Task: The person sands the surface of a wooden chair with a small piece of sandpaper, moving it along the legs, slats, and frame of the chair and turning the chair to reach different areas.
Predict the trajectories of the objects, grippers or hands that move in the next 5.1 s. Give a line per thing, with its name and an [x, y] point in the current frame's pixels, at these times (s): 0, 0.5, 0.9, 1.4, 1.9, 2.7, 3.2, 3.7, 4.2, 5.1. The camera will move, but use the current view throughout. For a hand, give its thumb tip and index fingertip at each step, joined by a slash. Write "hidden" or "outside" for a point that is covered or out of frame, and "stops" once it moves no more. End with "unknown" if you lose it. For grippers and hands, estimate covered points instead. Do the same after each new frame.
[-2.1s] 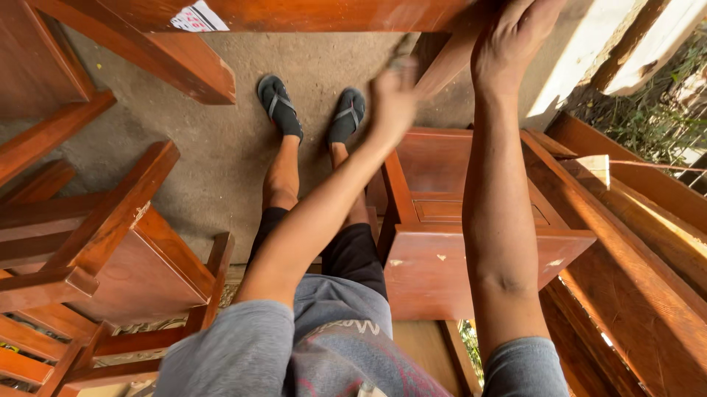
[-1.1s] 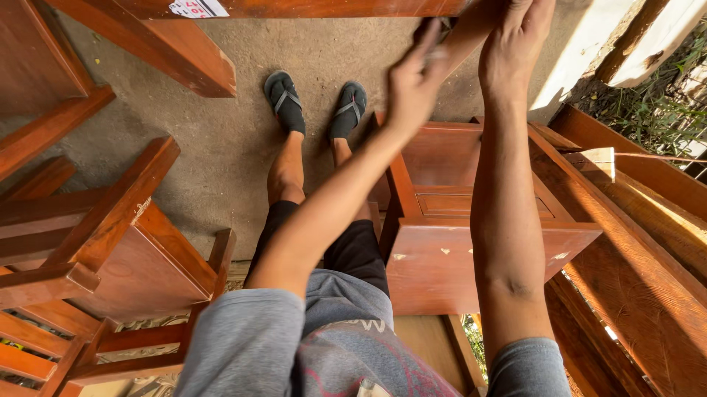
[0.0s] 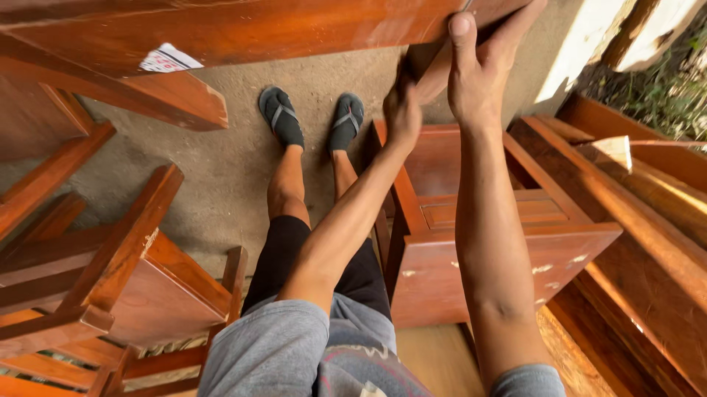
small folded dark sandpaper: [404, 79] [403, 75] [416, 56] [392, 58] [420, 77] [384, 133] [277, 172] [148, 82] [194, 96] [187, 74]
left hand: [409, 75]/[410, 61] [411, 74]/[420, 76] [420, 56]/[432, 52] [401, 55]/[409, 58] [427, 85]/[434, 85] [384, 104]/[380, 106] [257, 155]/[265, 155] outside outside outside
right hand: [464, 15]/outside [470, 5]/[483, 7] [462, 22]/[479, 15] [463, 15]/outside [457, 27]/outside [461, 12]/outside [287, 172]/[275, 159] [148, 93]/[159, 78] [187, 96]/[186, 93] [192, 96]/[194, 80]

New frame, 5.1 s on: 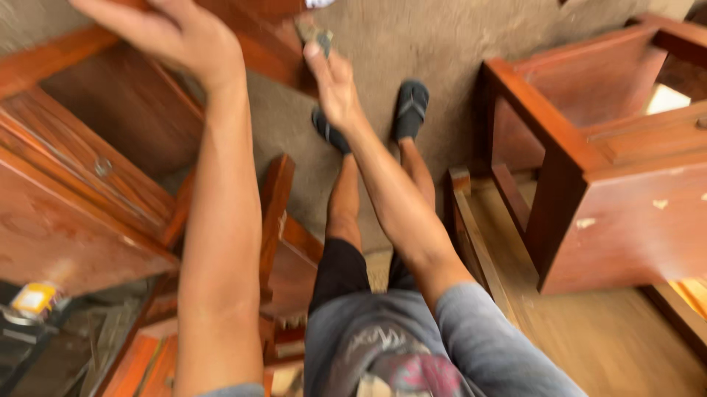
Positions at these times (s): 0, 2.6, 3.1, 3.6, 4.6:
small folded dark sandpaper: [316, 37] [320, 59] [312, 27] [333, 77] [337, 76]
right hand: [325, 58]/[320, 45] [315, 56]/[306, 49] [312, 47]/[316, 71] [324, 79]/[325, 85] [329, 78]/[335, 94]

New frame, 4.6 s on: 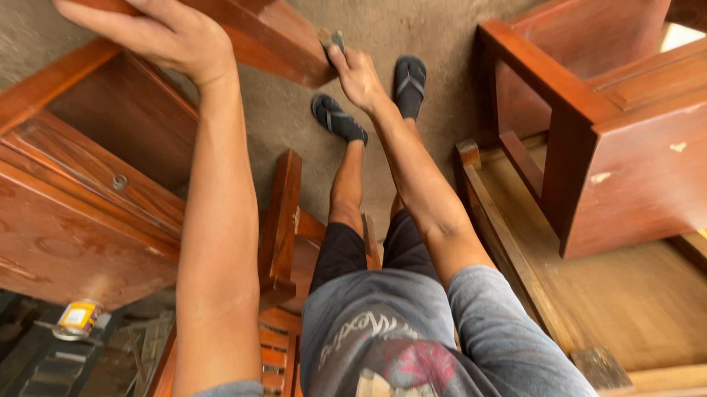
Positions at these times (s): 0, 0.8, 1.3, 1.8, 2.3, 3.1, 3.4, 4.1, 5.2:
small folded dark sandpaper: [334, 43] [321, 16] [376, 89] [371, 180] outside outside outside outside outside
right hand: [326, 46]/[334, 63] [310, 16]/[304, 16] [348, 77]/[355, 76] [382, 175]/[373, 161] outside outside outside outside outside

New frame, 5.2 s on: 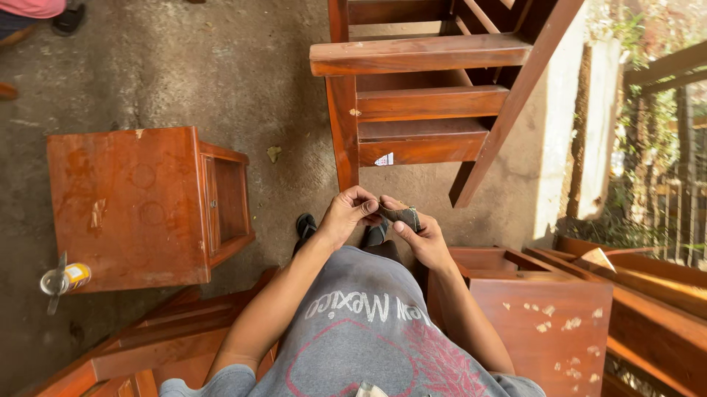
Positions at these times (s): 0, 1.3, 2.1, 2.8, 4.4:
small folded dark sandpaper: [399, 216] [324, 171] [366, 73] [411, 67] [424, 79]
left hand: [373, 202]/[374, 202] [310, 159]/[312, 161] [343, 18]/[348, 33] [343, 22]/[351, 33] [380, 49]/[371, 35]
right hand: [397, 224]/[388, 207] [322, 182]/[317, 170] [349, 75]/[359, 58] [386, 67]/[396, 56] [401, 88]/[417, 76]

